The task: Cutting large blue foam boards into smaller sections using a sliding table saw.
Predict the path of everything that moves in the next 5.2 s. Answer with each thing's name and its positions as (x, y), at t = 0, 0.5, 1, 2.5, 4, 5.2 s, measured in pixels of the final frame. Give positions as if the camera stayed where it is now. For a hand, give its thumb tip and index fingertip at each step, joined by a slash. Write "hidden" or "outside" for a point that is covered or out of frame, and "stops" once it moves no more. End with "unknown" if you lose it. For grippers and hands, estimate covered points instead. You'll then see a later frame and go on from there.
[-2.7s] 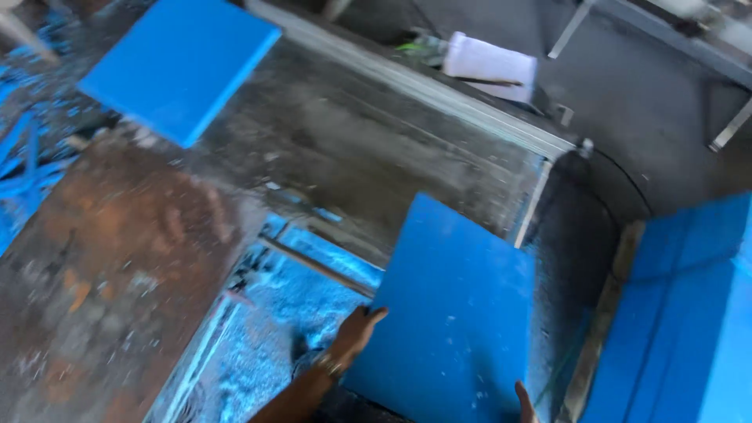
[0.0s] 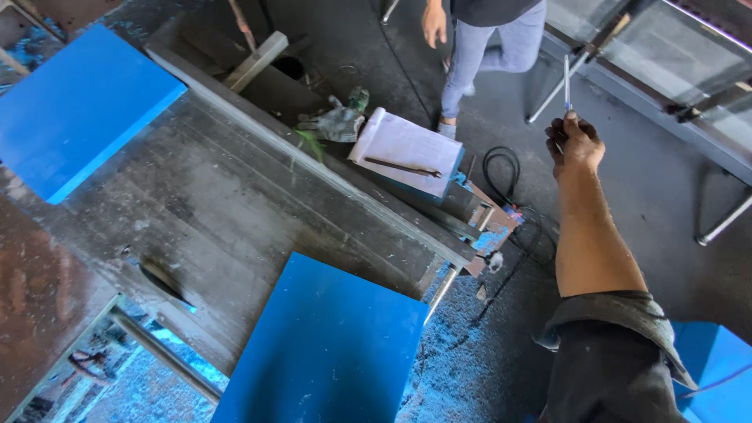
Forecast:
blue foam board with white scuffs: hidden hidden (307, 376) (324, 295) (319, 268) (319, 268)
pen: (566, 85) (623, 109) hidden hidden hidden hidden
right hand: (572, 113)/(568, 119) (621, 135)/(619, 142) (625, 156)/(615, 162) (346, 406)/(337, 403) outside (71, 420)/(84, 398)

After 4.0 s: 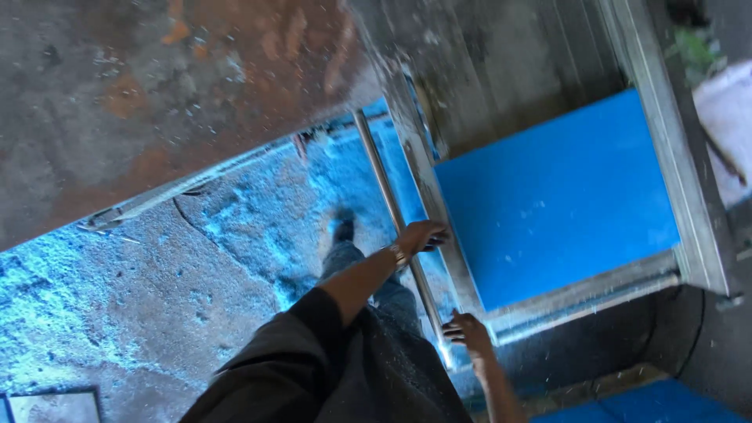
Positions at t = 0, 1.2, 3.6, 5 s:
blue foam board with white scuffs: (558, 200) (558, 200) hidden (536, 182)
left hand: (439, 220)/(441, 220) outside (19, 200)/(38, 201) (467, 289)/(459, 264)
right hand: (455, 309)/(450, 319) (281, 183)/(294, 170) (200, 180)/(208, 180) (523, 352)/(518, 351)

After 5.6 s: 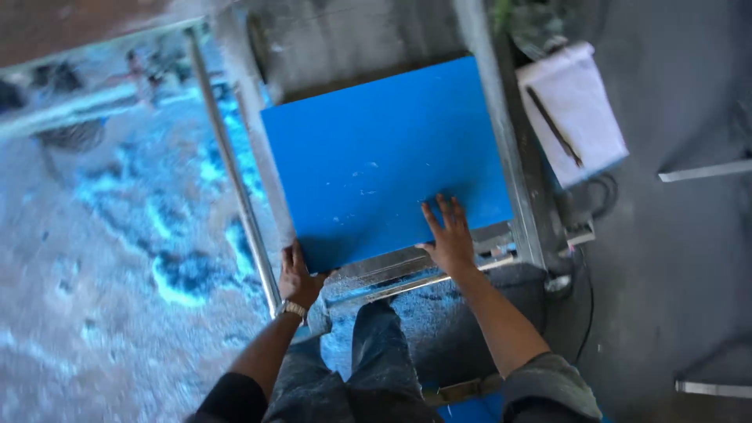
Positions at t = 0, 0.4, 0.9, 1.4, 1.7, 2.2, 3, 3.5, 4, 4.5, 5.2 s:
blue foam board with white scuffs: (388, 162) (393, 161) (395, 157) (395, 162) (394, 162) (394, 157) (392, 143) (388, 131) (383, 125) (381, 116) (370, 99)
left hand: (335, 271)/(293, 237) (335, 268)/(294, 235) (341, 268)/(295, 235) (399, 253)/(378, 204) (398, 254)/(380, 204) (399, 249)/(381, 200) (400, 235)/(376, 183) (400, 229)/(373, 174) (396, 223)/(371, 167) (394, 211)/(369, 157) (387, 192)/(360, 136)
right hand: (419, 249)/(424, 204) (419, 246)/(424, 201) (419, 247)/(423, 198) (413, 249)/(418, 194) (411, 247)/(417, 193) (411, 243)/(418, 190) (409, 230)/(415, 177) (407, 222)/(413, 168) (403, 215)/(408, 161) (401, 204)/(406, 151) (396, 186)/(400, 131)

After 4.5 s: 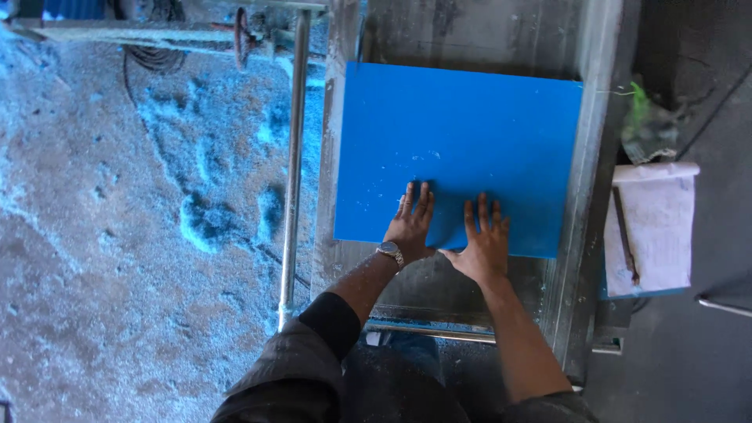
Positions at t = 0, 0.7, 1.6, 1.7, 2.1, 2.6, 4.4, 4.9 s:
blue foam board with white scuffs: (458, 159) (453, 140) (469, 103) (469, 97) (465, 81) (464, 59) outside outside
left hand: (433, 254)/(431, 194) (433, 232)/(430, 170) (438, 198)/(437, 135) (437, 193)/(438, 130) (440, 176)/(440, 113) (443, 157)/(440, 87) unknown
right hand: (443, 249)/(470, 203) (445, 231)/(472, 181) (451, 196)/(478, 143) (451, 193)/(479, 139) (452, 177)/(480, 122) (454, 156)/(481, 99) outside (495, 135)/(507, 109)

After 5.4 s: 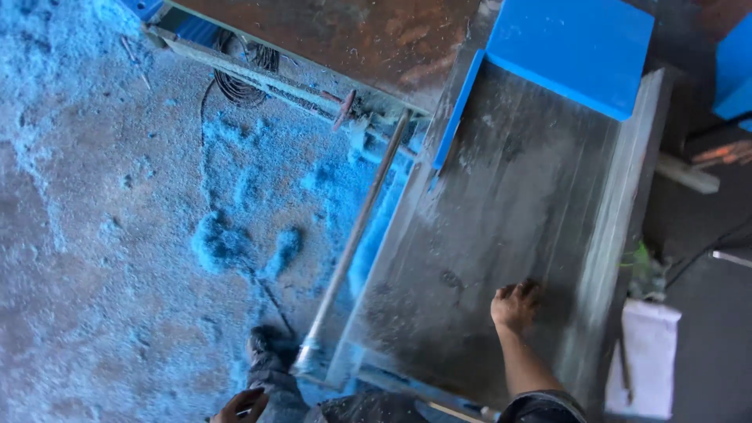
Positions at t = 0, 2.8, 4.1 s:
blue foam board with white scuffs: (570, 49) (570, 49) outside
narrow blue foam offcut strip: (458, 109) outside hidden
left hand: (265, 398)/(260, 392) outside outside
right hand: (507, 285)/(527, 277) (324, 147)/(321, 154) outside

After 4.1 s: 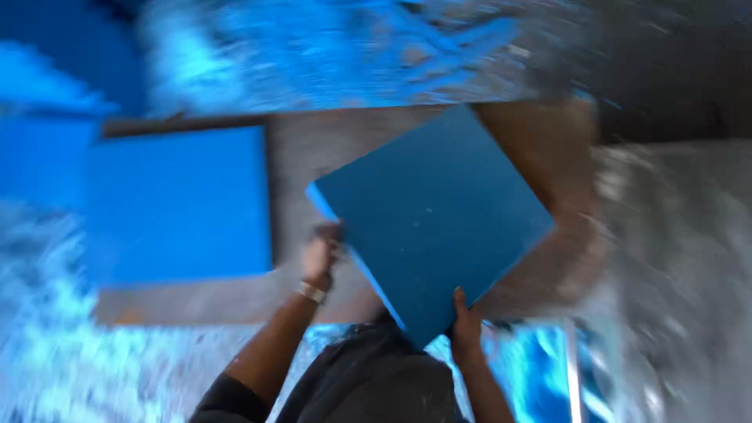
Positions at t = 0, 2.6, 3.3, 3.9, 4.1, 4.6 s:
blue foam board with white scuffs: (431, 223) (140, 232) (187, 239) (189, 245) (161, 249) outside
blue foam board: (179, 206) hidden (193, 242) (195, 248) (168, 252) outside
left hand: (348, 244)/(345, 243) (92, 265)/(121, 273) (83, 229)/(103, 223) (114, 287)/(102, 263) (89, 283)/(74, 262) outside

